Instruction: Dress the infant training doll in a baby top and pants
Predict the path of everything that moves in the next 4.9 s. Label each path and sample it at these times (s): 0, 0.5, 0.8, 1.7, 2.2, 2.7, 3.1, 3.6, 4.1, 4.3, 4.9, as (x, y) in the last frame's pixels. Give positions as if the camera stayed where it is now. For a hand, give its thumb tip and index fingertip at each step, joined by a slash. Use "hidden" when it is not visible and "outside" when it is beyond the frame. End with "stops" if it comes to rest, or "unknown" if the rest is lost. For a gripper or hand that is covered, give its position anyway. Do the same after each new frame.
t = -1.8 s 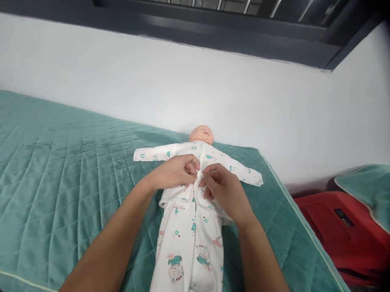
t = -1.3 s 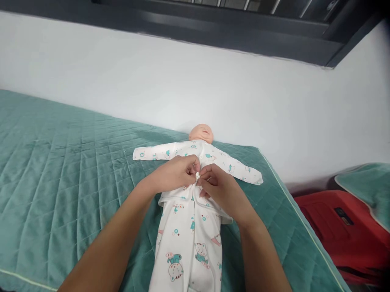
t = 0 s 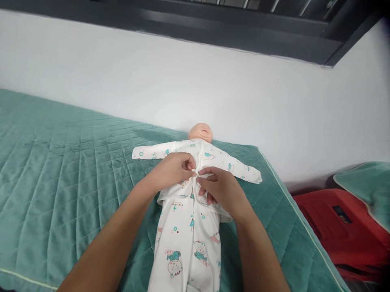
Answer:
left hand: (193, 173)/(193, 171) (192, 173)/(194, 174) (195, 174)/(194, 173) (194, 174)/(195, 174) (194, 172)/(195, 173) (195, 174)/(196, 172) (196, 174)/(195, 173) (196, 161)/(196, 160) (197, 158)/(204, 152) stops
right hand: (201, 179)/(198, 176) (201, 179)/(198, 176) (201, 180)/(198, 177) (199, 175)/(198, 176) (198, 179)/(199, 176) (200, 177)/(200, 176) (198, 179)/(200, 175) (203, 171)/(204, 171) (210, 164)/(205, 158) (209, 165)/(203, 158) (205, 166)/(199, 155)

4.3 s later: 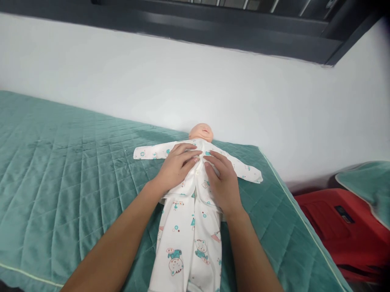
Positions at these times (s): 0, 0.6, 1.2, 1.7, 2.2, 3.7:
left hand: (197, 158)/(204, 153) (195, 157)/(202, 152) (195, 159)/(204, 155) (195, 159)/(201, 153) (194, 159)/(203, 153) (151, 153)/(152, 145)
right hand: (209, 164)/(203, 158) (205, 166)/(199, 155) (203, 166)/(200, 154) (204, 165)/(204, 155) (204, 164)/(202, 156) (243, 174)/(247, 165)

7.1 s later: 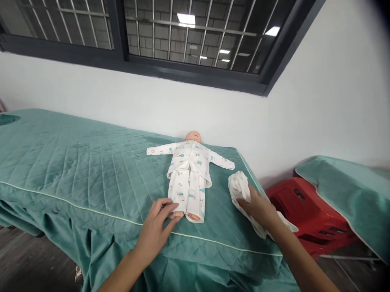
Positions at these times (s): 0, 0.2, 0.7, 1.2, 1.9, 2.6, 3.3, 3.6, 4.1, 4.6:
crumpled cream garment: (255, 207) (266, 211) (263, 218) stops
left hand: (176, 215)/(179, 205) (176, 215)/(179, 210) (171, 219)/(176, 214) unknown
right hand: (242, 195)/(250, 182) (223, 198)/(227, 183) (191, 215)/(189, 214) (216, 156)/(213, 163) (209, 156)/(205, 162) (208, 156)/(205, 158) (216, 157)/(219, 156) (217, 159)/(221, 159) (214, 163)/(218, 161) (199, 141)/(199, 140)

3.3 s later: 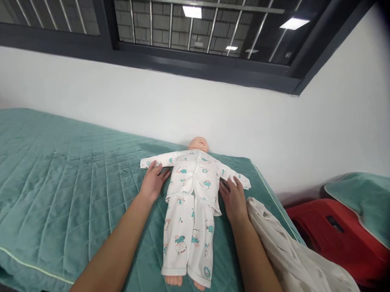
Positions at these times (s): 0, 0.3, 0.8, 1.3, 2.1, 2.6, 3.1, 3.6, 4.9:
left hand: (163, 165)/(157, 161) (160, 164)/(156, 163) (163, 169)/(161, 166) (198, 151)/(203, 153) (198, 153)/(204, 151) (198, 157)/(205, 154) (196, 155)/(201, 153) (195, 156)/(199, 154) (194, 156)/(202, 152)
right hand: (227, 178)/(230, 175) (229, 181)/(233, 179) (224, 186)/(229, 182) (204, 155)/(204, 152) (201, 159)/(198, 154) stops

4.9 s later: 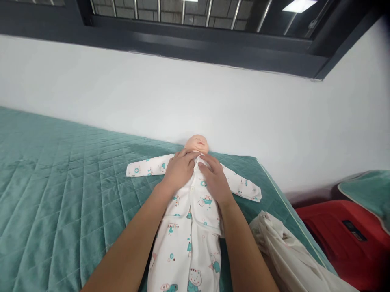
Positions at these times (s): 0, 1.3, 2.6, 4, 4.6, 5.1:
left hand: (192, 159)/(201, 154) (196, 168)/(198, 169) (198, 168)/(199, 168) (196, 186)/(196, 186) (194, 192)/(193, 188) (193, 189)/(197, 187)
right hand: (201, 163)/(200, 156) (199, 169)/(203, 156) (200, 168)/(198, 165) (210, 165)/(209, 166) (208, 166)/(205, 167) (194, 176)/(199, 191)

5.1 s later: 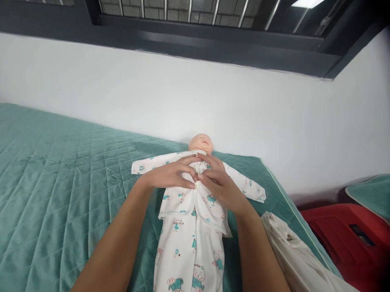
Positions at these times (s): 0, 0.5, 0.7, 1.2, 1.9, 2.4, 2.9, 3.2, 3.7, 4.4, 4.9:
left hand: (198, 188)/(202, 186) (201, 185)/(198, 187) (197, 183)/(196, 184) (190, 157)/(187, 159) (168, 152)/(167, 148) (173, 157)/(175, 152) (159, 155)/(164, 152) (163, 158)/(167, 153) (168, 167)/(170, 155) (168, 167)/(166, 155) (165, 167)/(164, 156)
right hand: (199, 175)/(203, 190) (199, 177)/(198, 188) (204, 174)/(206, 187) (225, 159)/(222, 161) (231, 168)/(233, 163) (228, 170)/(226, 162) (241, 172)/(234, 166) (235, 171)/(230, 165) (224, 175)/(221, 164) (201, 158)/(200, 147) (165, 165)/(167, 157)

